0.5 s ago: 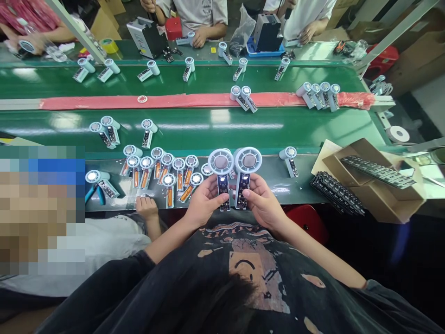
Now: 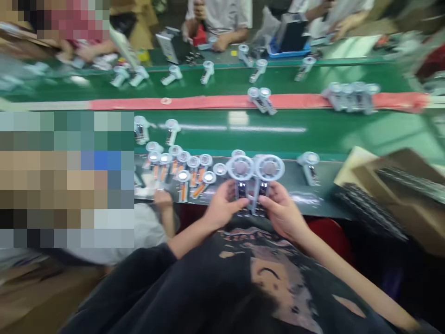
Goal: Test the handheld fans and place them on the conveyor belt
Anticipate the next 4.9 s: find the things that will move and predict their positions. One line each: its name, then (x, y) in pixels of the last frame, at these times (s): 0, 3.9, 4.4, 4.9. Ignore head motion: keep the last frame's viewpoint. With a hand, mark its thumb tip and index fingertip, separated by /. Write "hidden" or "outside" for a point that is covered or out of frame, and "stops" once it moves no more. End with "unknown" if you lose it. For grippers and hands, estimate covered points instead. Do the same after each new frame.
light blue handheld fan: (241, 178) hidden hidden (218, 184)

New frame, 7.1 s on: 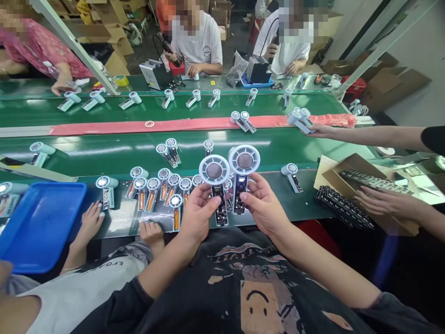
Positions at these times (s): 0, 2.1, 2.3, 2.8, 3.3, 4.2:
light blue handheld fan: (216, 184) (217, 121) stops
light blue handheld fan: (243, 173) (225, 119) stops
light blue handheld fan: (164, 153) (164, 153) (164, 153) (178, 151) (200, 167) (265, 191)
light blue handheld fan: (172, 149) (172, 149) (172, 149) (188, 147) (210, 166) (275, 193)
light blue handheld fan: (209, 148) (209, 148) (209, 148) (230, 143) (271, 178) (315, 197)
left hand: (223, 196)/(213, 185) (203, 202)/(202, 202) (201, 181)/(198, 180) (194, 159)/(189, 159) (208, 183)/(203, 179) (270, 217)/(264, 205)
right hand: (239, 194)/(243, 173) (219, 127)/(228, 120) (226, 141)/(231, 133) (221, 164)/(218, 163) (269, 201)/(260, 192) (286, 209)/(288, 205)

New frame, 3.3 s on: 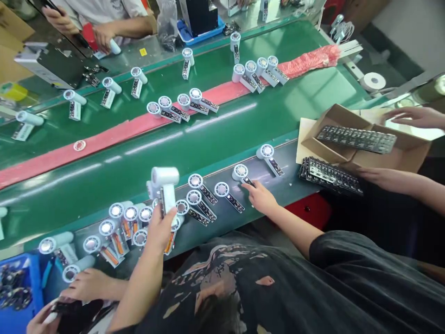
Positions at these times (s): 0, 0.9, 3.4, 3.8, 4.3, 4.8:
light blue handheld fan: (156, 192) (236, 203) (152, 266) (137, 270) (148, 274) (155, 275)
light blue handheld fan: (166, 187) (247, 204) (198, 259) (138, 302) (162, 297) (171, 307)
light blue handheld fan: (243, 176) (293, 199) hidden (207, 241) hidden hidden
left hand: (173, 207)/(169, 200) (250, 225)/(243, 208) (185, 249)/(184, 216) (165, 262)/(167, 233) (173, 264)/(173, 235) (184, 266)/(180, 233)
right hand: (251, 195)/(241, 186) (267, 208)/(268, 201) (225, 232)/(213, 231) (180, 270)/(182, 229) (196, 267)/(194, 228) (202, 271)/(202, 234)

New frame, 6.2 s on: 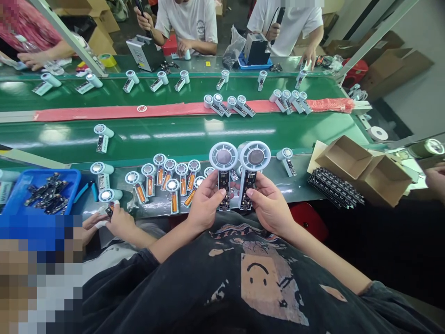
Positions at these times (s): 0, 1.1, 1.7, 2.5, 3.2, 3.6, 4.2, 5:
light blue handheld fan: (224, 169) (223, 175) (223, 177) (226, 175) (226, 174) (227, 168) (213, 165) (208, 175)
light blue handheld fan: (252, 169) (250, 174) (254, 178) (255, 177) (254, 174) (255, 168) (239, 160) (233, 170)
left hand: (226, 188)/(222, 172) (229, 189)/(220, 177) (229, 191)/(221, 178) (232, 190)/(221, 178) (229, 189)/(219, 177) (231, 188)/(223, 172) (221, 184)/(211, 169) (214, 193)/(205, 178)
right hand: (244, 189)/(245, 171) (246, 189)/(246, 176) (248, 191)/(248, 178) (249, 192)/(250, 178) (245, 187)/(248, 177) (246, 189)/(248, 171) (238, 179)/(234, 165) (230, 188)/(228, 172)

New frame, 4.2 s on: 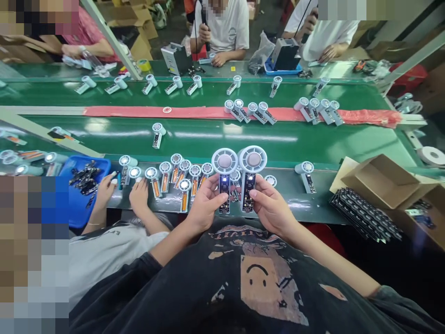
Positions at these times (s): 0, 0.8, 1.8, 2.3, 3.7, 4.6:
light blue handheld fan: (225, 173) (218, 182) (222, 183) (220, 181) (214, 180) (212, 214)
light blue handheld fan: (251, 172) (244, 181) (248, 185) (246, 183) (238, 179) (297, 216)
left hand: (230, 193)/(222, 175) (222, 201)/(215, 184) (225, 205)/(217, 184) (225, 204)/(217, 184) (218, 201)/(212, 181) (214, 222)/(212, 218)
right hand: (247, 191)/(246, 175) (238, 200)/(239, 182) (241, 204)/(241, 186) (239, 205)/(241, 184) (230, 198)/(231, 179) (289, 222)/(291, 220)

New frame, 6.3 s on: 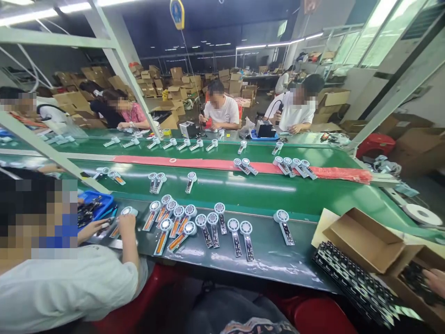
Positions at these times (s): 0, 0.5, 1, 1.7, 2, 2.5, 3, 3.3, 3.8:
light blue handheld fan: hidden hidden (176, 224) (226, 227) (226, 228) (225, 232) (225, 242) (224, 251) (212, 226)
light blue handheld fan: hidden hidden (363, 211) (257, 227) (253, 225) (253, 228) (253, 238) (251, 244) (232, 219)

